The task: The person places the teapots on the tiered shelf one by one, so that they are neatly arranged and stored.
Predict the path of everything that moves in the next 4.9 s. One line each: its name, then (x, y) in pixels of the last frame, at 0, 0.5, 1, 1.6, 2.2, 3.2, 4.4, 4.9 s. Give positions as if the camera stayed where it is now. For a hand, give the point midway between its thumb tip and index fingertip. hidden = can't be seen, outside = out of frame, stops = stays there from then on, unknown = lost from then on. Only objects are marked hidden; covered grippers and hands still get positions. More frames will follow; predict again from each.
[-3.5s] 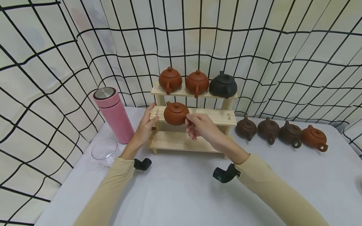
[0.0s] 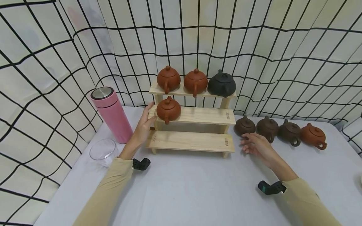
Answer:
dark brown clay teapot: (245, 127) (245, 127) (246, 128) (258, 117) (217, 121) (199, 110) (196, 110) (196, 110)
right hand: (236, 135) (235, 134) (240, 134) (257, 128) (222, 131) (195, 120) (221, 125) (268, 137)

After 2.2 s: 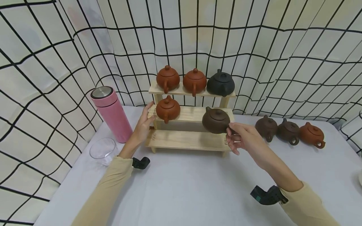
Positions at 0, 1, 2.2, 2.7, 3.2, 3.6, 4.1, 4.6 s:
dark brown clay teapot: (216, 121) (198, 109) (195, 110) stops
right hand: (221, 130) (194, 119) (220, 124) (266, 136) (268, 139) (260, 137) (252, 135) (253, 134)

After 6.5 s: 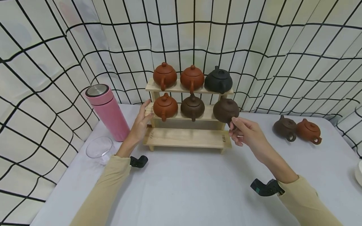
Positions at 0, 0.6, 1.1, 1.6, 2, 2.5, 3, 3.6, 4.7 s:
dark brown clay teapot: (285, 127) (285, 127) (285, 127) (285, 127) (285, 127) (285, 127) (285, 127) (283, 128) (254, 112)
right hand: (223, 125) (216, 123) (214, 123) (231, 121) (266, 129) (290, 141) (278, 138) (273, 135) (259, 131)

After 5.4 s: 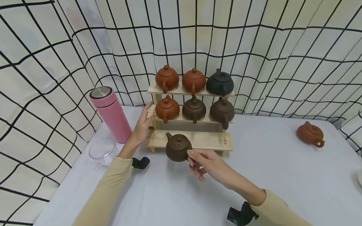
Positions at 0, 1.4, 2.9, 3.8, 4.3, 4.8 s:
dark brown clay teapot: (179, 148) (172, 137) stops
orange-red clay teapot: (310, 134) (310, 134) (310, 134) (309, 133) (309, 133) (283, 136)
right hand: (183, 159) (158, 151) (318, 137) unknown

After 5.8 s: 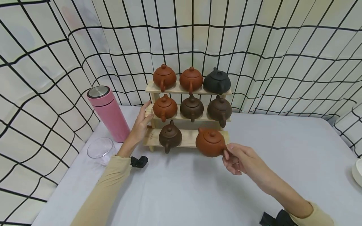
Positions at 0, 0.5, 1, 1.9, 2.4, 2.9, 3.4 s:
orange-red clay teapot: (210, 143) (209, 139) (206, 136) stops
left hand: (145, 107) (145, 107) (145, 107) (140, 108) (153, 119) (153, 117) unknown
right hand: (219, 152) (211, 150) (200, 149) (214, 161) (260, 121) unknown

